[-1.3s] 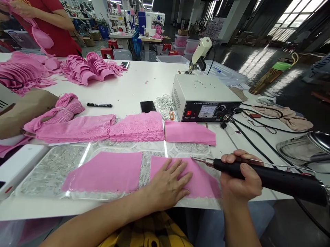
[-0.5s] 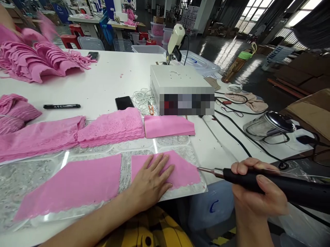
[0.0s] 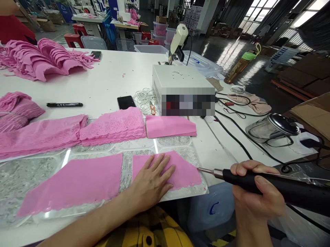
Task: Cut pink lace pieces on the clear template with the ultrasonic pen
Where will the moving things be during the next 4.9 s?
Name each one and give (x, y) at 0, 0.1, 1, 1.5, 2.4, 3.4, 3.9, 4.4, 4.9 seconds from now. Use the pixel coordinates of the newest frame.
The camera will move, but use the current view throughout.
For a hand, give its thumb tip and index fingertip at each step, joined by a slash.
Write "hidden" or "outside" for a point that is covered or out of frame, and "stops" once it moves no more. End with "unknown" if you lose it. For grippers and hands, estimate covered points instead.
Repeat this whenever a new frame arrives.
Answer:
black ultrasonic pen: (273, 185) (273, 185) (256, 177) (247, 171) hidden (194, 156) (186, 156) (168, 163) (165, 163)
left hand: (173, 185)/(175, 167) (173, 185)/(175, 167) (174, 185)/(175, 167) (174, 186)/(175, 168) (170, 191)/(167, 167) (135, 202)/(138, 182) (133, 215)/(136, 193) (130, 225)/(134, 202) (130, 225)/(135, 203)
right hand: (257, 179)/(257, 173) (258, 180)/(258, 173) (239, 171)/(238, 162) (233, 168)/(234, 160) unknown

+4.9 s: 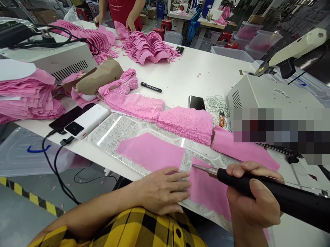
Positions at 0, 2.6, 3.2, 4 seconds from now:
black ultrasonic pen: (271, 193) outside outside outside
lined pink lace panel: (211, 191) (211, 191) (211, 191) (217, 183)
left hand: (186, 213)/(189, 196) (231, 233)/(230, 227) (256, 231)/(249, 218) (259, 234)/(258, 220)
right hand: (252, 183)/(256, 178) outside outside outside

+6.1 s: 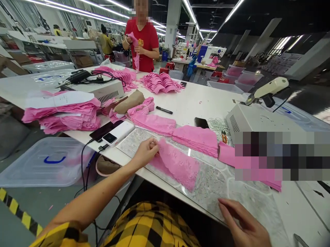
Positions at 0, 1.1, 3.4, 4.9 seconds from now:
lined pink lace panel: (179, 163) (168, 159) (174, 152) (153, 119)
lined pink lace panel: (164, 165) (171, 168) (178, 157) hidden
left hand: (160, 145)/(159, 147) (146, 156)/(149, 156) unknown
right hand: (214, 203)/(213, 199) (195, 161)/(197, 163) (193, 145)/(199, 154) (197, 139)/(199, 138)

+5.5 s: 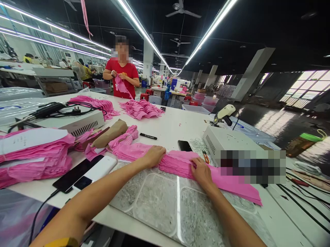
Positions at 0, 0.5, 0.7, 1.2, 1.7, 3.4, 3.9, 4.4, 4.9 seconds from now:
sheer pink lace piece: hidden (182, 159) (181, 159) (186, 157) (186, 155) (185, 150) (163, 198) (163, 199) (165, 195)
right hand: (192, 165)/(188, 161) (197, 167)/(192, 164) (197, 168)/(192, 164) (202, 159)/(200, 158) (204, 154)/(202, 156) (202, 155)/(202, 154) (182, 201)/(178, 201) (183, 208)/(181, 212) (141, 207)/(136, 211)

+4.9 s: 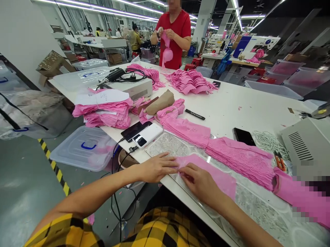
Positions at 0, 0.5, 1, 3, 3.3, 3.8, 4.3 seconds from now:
sheer pink lace piece: (240, 156) (240, 156) (240, 156) (240, 156) (239, 150) (233, 150) (236, 151)
right hand: (183, 174)/(178, 175) (187, 184)/(180, 175) (222, 177)/(217, 175) (232, 151)/(227, 150) (218, 146)/(216, 146) (226, 141)/(227, 148) (236, 138)/(234, 143)

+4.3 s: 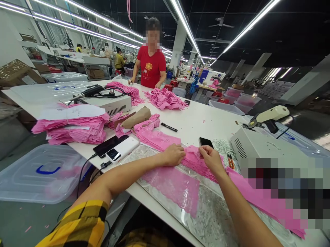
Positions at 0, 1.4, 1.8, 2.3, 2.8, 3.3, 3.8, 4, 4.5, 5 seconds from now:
sheer pink lace piece: (196, 157) (264, 217) (278, 229) (253, 225) (250, 228) (248, 230) (250, 235) stops
left hand: (184, 157)/(182, 159) (224, 179)/(231, 181) (231, 188)/(231, 190) (213, 190)/(219, 187) (211, 218)/(207, 218) (221, 237)/(231, 225) (220, 237)/(231, 223) (221, 239)/(231, 223) (230, 203)/(231, 201) (237, 184)/(236, 178)
right hand: (197, 146)/(198, 151) outside outside outside outside (277, 240)/(272, 240) (273, 239)/(270, 233) (272, 241)/(269, 229) (294, 237)/(292, 230) (286, 210)/(282, 208)

